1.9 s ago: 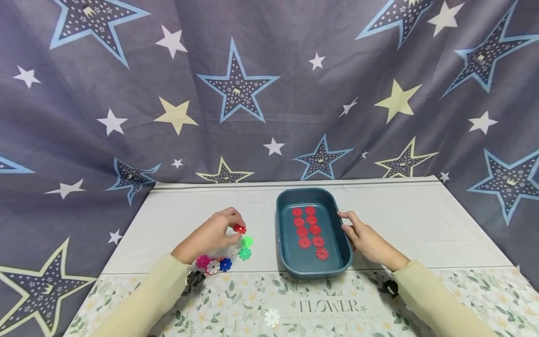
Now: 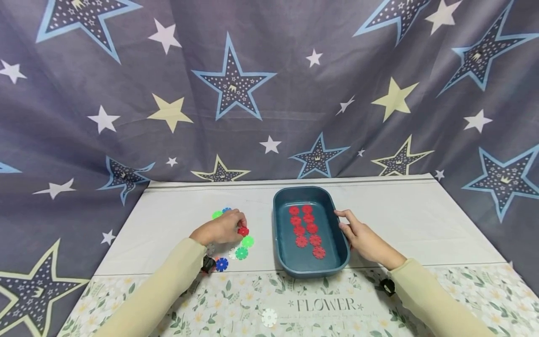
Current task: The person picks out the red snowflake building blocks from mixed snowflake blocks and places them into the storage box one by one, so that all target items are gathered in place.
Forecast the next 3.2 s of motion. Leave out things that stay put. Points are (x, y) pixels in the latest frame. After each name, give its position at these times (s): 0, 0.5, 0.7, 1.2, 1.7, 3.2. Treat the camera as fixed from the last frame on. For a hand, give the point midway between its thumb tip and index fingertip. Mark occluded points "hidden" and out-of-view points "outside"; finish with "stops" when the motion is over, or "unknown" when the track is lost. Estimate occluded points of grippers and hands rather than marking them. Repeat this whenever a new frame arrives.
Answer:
red snowflake block: (243, 231) (244, 231) (244, 232) (240, 243) (239, 240) (302, 248)
left hand: (237, 233) (239, 232) (237, 233) (241, 234) (238, 243) (298, 251)

